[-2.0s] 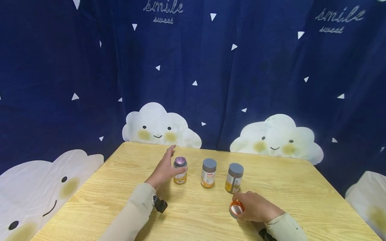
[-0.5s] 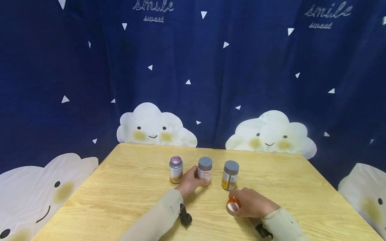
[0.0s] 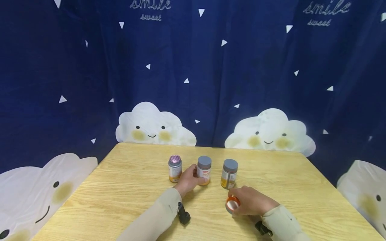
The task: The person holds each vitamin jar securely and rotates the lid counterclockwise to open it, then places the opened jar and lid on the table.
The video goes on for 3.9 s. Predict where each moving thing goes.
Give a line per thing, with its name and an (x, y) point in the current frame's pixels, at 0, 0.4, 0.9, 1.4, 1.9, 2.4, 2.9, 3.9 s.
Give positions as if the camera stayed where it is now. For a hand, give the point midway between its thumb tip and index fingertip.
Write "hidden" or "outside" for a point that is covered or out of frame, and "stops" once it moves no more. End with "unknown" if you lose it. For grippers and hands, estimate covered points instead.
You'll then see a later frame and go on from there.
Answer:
vitamin jar with white and orange label: (204, 173) (203, 174) (205, 185) (213, 199) (210, 202) stops
gray jar lid with orange inside: (204, 161) (204, 162) (211, 175) (222, 190) (220, 194) stops
left hand: (206, 174) (206, 175) (208, 187) (213, 201) (211, 206) (213, 207) (213, 208) (211, 210)
right hand: (232, 207) (232, 207) (229, 200) (218, 191) (217, 197) stops

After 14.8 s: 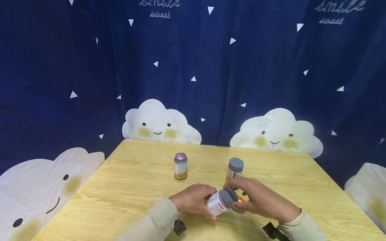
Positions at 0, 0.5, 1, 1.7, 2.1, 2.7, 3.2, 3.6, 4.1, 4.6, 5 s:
right hand: (230, 199) (228, 192) (228, 195) (227, 194) (227, 193) (227, 195) (228, 196) (227, 191) (228, 193) (229, 196) (225, 193)

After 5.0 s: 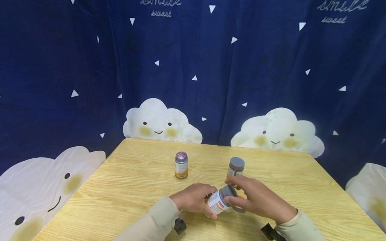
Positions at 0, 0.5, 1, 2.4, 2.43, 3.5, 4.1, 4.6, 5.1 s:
vitamin jar with white and orange label: (218, 202) (218, 202) (218, 202) (218, 200) (218, 200) (210, 177) (206, 172) stops
gray jar lid with orange inside: (229, 195) (228, 195) (229, 195) (232, 192) (233, 192) (225, 197) (210, 203) stops
left hand: (218, 208) (218, 208) (218, 208) (218, 208) (218, 207) (213, 182) (211, 174) stops
right hand: (226, 192) (227, 193) (228, 195) (228, 192) (228, 191) (224, 198) (211, 203) (208, 205) (208, 205)

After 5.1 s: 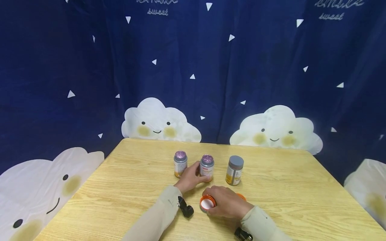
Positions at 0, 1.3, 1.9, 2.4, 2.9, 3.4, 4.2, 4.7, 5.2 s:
left hand: (210, 171) (208, 170) (208, 169) (207, 160) (213, 152) (230, 154) (235, 166) (238, 169) (236, 172)
right hand: (208, 204) (207, 205) (207, 204) (207, 202) (216, 190) (228, 185) (239, 189) stops

